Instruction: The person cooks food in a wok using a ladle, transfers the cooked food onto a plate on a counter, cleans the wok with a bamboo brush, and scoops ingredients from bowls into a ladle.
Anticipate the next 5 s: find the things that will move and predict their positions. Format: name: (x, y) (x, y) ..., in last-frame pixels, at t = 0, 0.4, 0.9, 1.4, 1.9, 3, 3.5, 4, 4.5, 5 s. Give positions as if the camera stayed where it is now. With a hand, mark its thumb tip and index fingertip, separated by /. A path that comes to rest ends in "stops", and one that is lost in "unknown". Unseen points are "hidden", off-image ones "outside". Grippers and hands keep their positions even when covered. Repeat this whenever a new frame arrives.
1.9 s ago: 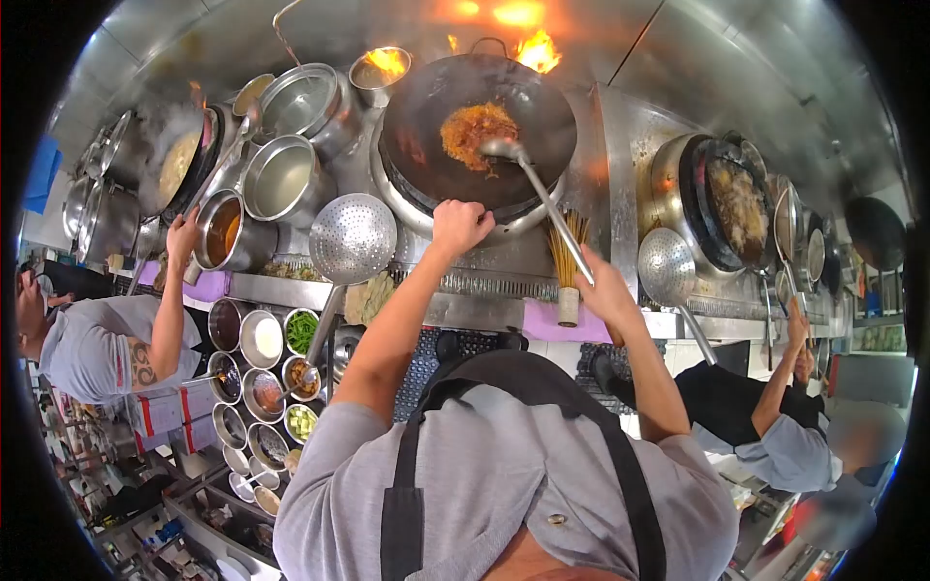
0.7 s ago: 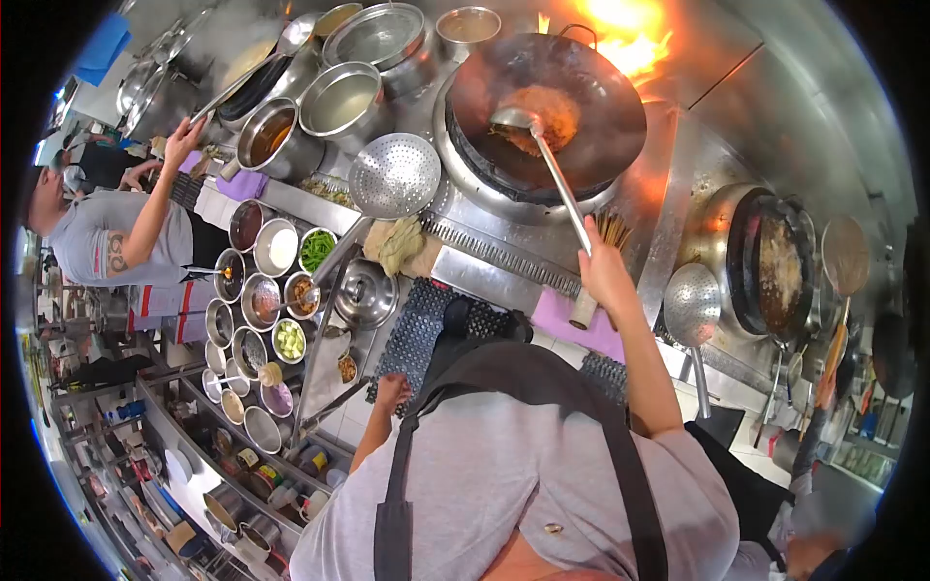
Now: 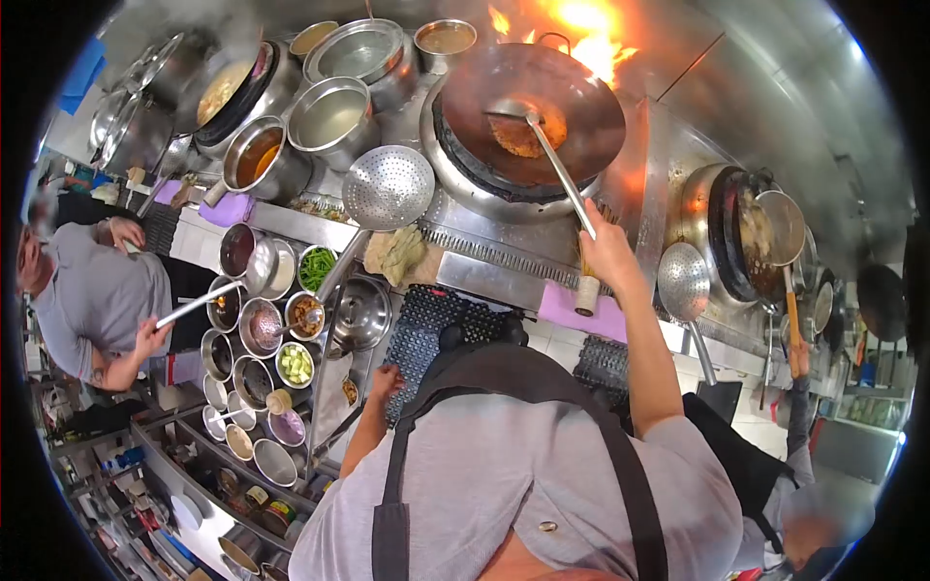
long-handled steel ladle: (551, 154) (557, 158) (547, 146) (544, 140) (544, 147) (573, 171) (550, 174) (545, 168) (563, 196) (590, 158)
left hand: (396, 366)/(398, 371) (386, 356)/(389, 361) (388, 356)/(390, 360) (392, 356)/(393, 364) (394, 360)/(395, 367) (390, 357)/(391, 364) (392, 351)/(392, 359) (391, 360)/(393, 364) (393, 354)/(394, 360) (433, 329)/(434, 335)
right hand: (584, 234)/(593, 198) (580, 231)/(590, 202) (569, 231)/(581, 196) (570, 201)/(578, 168) (570, 214)/(578, 181) (588, 247)/(599, 217) (580, 256)/(589, 219) (571, 237)/(579, 203) (599, 287)/(606, 254) (596, 211)/(595, 211)

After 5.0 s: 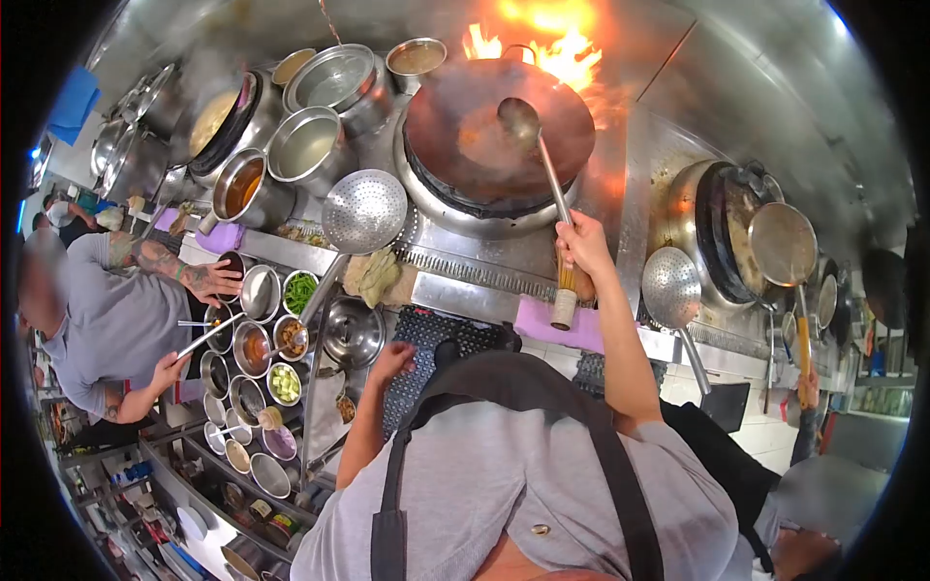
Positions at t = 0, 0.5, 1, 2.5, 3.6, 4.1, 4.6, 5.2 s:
black wok: (500, 132) (497, 137) (490, 149) (499, 132) stops
long-handled steel ladle: (549, 168) (526, 189) (522, 185) (518, 205) (525, 193) (529, 187) (534, 184) (518, 183)
left hand: (412, 348)/(414, 354) (490, 200)/(480, 201) (487, 250)/(474, 258) (391, 333)/(396, 323) (412, 356)/(414, 348) (393, 337)/(396, 327) (395, 358)/(396, 348) (405, 350)/(404, 340)
right hand: (559, 223)/(558, 224) (570, 268)/(574, 235) (550, 278)/(561, 245) (527, 254)/(539, 222) (560, 276)/(565, 247) (553, 273)/(564, 245) (569, 270)/(578, 235) (562, 266)/(567, 229)

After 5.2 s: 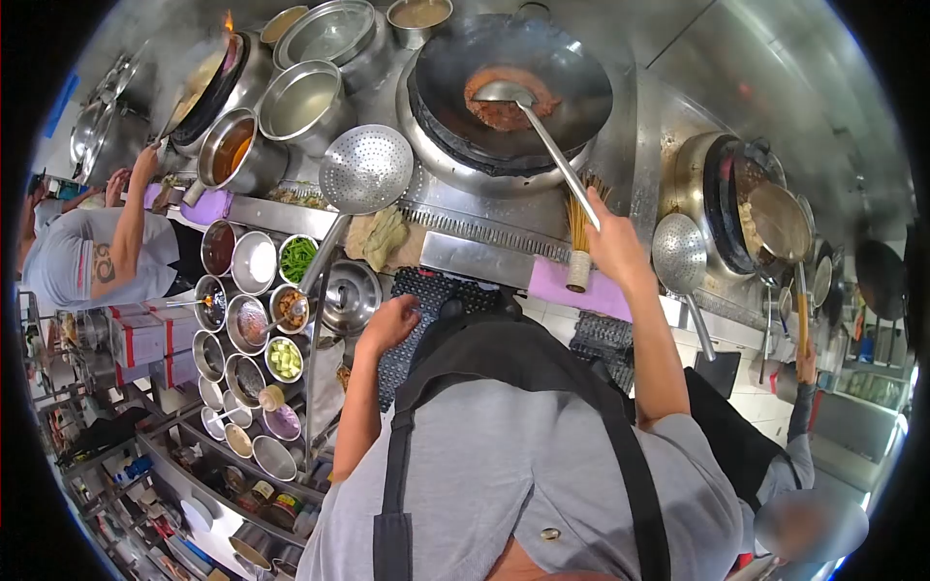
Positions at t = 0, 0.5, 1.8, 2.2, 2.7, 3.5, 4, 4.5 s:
black wok: (513, 89) (513, 89) (513, 89) (513, 89) (513, 89) (513, 89) (514, 85) (504, 106)
long-handled steel ladle: (546, 139) (577, 129) (552, 115) (547, 109) (538, 136) (586, 100) (555, 158) (557, 148)
olive-green cloth: (379, 235) (379, 235) (379, 235) (379, 235) (380, 232) (417, 289) (480, 165) (479, 231)
left hand: (416, 316)/(415, 305) (417, 318)/(414, 308) (418, 315)/(418, 305) (422, 308)/(422, 298) (404, 244)/(395, 218) (400, 270)/(428, 263) (481, 137)/(493, 145) (484, 209)/(490, 200)
right hand: (591, 227)/(595, 189) (611, 206)/(617, 174) (589, 186)/(591, 152) (588, 190)/(591, 157) (582, 208)/(585, 175) (596, 162)/(602, 144) (600, 259)/(602, 226) (586, 240)/(595, 207)

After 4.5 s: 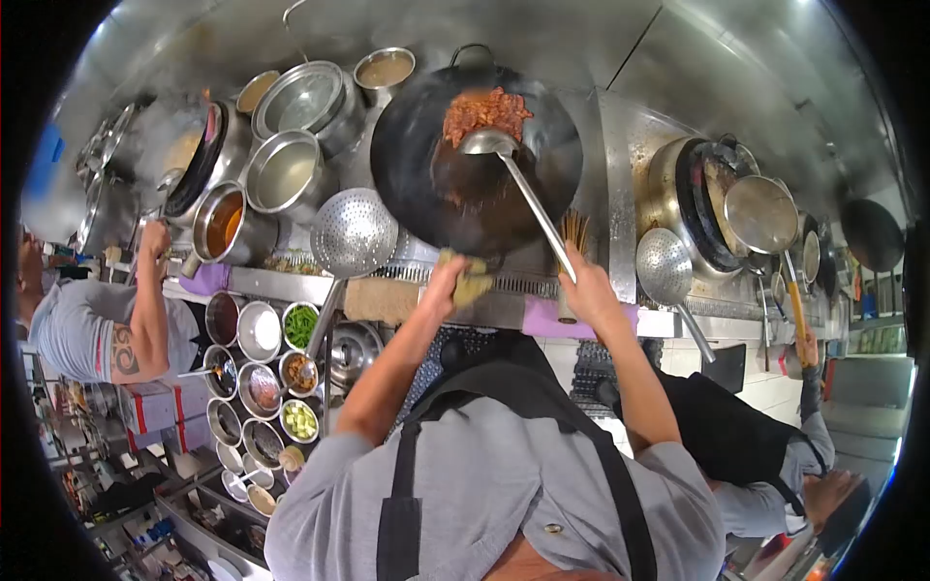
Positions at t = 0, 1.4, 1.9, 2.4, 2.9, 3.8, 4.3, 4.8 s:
black wok: (475, 158) (479, 160) (479, 136) stops
long-handled steel ladle: (529, 195) (537, 200) (542, 217) (532, 221) (535, 210) (515, 192) (490, 173) (538, 167)
olive-green cloth: (468, 282) (483, 279) (483, 225) (483, 227) (481, 227) (372, 290) (370, 288) (378, 282)
left hand: (469, 261)/(474, 251) (480, 258)/(488, 255) (481, 206)/(488, 209) (480, 205)/(489, 206) (477, 205)/(485, 207) (393, 306)/(374, 275) stops
right hand: (567, 278)/(572, 244) (584, 288)/(587, 251) (583, 300)/(589, 265) (567, 311)/(577, 276) (569, 301)/(574, 270) (553, 264)/(556, 234) (529, 248)/(535, 216) (560, 256)/(570, 228)

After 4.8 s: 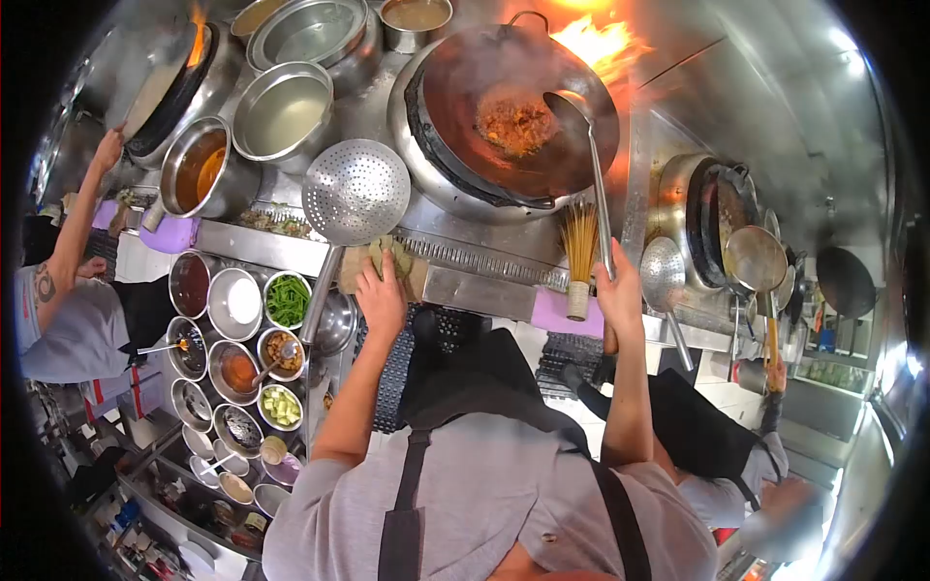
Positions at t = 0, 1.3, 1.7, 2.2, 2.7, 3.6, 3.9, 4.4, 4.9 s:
long-handled steel ladle: (596, 167) (414, 16) (355, 22) (394, 41) (430, 110) (272, 321) (271, 324) (269, 333) (272, 334)
olive-green cloth: (388, 259) (382, 259) (383, 258) (383, 259) (374, 278) stops
left hand: (398, 282)/(385, 251) (394, 283)/(384, 252) (396, 288)/(384, 252) (400, 288)/(383, 249) (284, 355)/(283, 347) (255, 321)/(260, 324) stops
right hand: (601, 265)/(614, 237) (449, 49)/(450, 50) (378, 41)/(380, 44) (453, 85)/(443, 54) (499, 242)/(501, 203) (349, 349)/(331, 326) (342, 350)/(325, 324) (345, 359)/(326, 329) (346, 362)/(332, 344)

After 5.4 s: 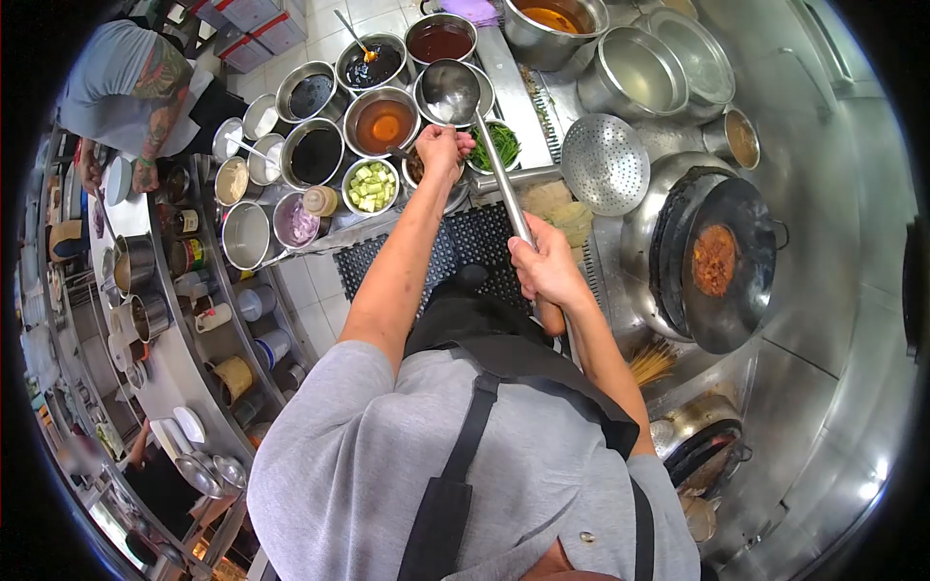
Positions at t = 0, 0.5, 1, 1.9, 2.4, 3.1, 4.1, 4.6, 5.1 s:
black wok: (728, 264) (728, 264) (728, 264) (728, 264) (721, 284) (722, 284) (727, 278) (735, 269) (735, 269)
long-handled steel ladle: (493, 155) (632, 207) (753, 338) (727, 332) (699, 376) (708, 364) (701, 358) (739, 333) (673, 129)
olive-green cloth: (568, 222) (568, 222) (577, 225) (630, 291) (661, 312) (663, 307) (661, 296) (591, 292) (513, 294)
small metal spoon: (405, 154) (443, 168) (420, 158) stops
left hand: (450, 123)/(451, 128) (517, 184)/(520, 182) (566, 251)/(599, 223) (660, 272)/(654, 292) (684, 312)/(681, 312) (677, 309)/(675, 309) (680, 296)/(680, 295) (617, 300)/(614, 292) (541, 301)/(541, 273)
right hand: (512, 241)/(504, 223) (644, 341)/(625, 304) (696, 392)/(715, 378) (679, 369)/(698, 362) (647, 452)/(675, 431) (660, 434)/(682, 417) (637, 429)/(663, 420) (678, 404)/(683, 384) (683, 227)/(666, 199)

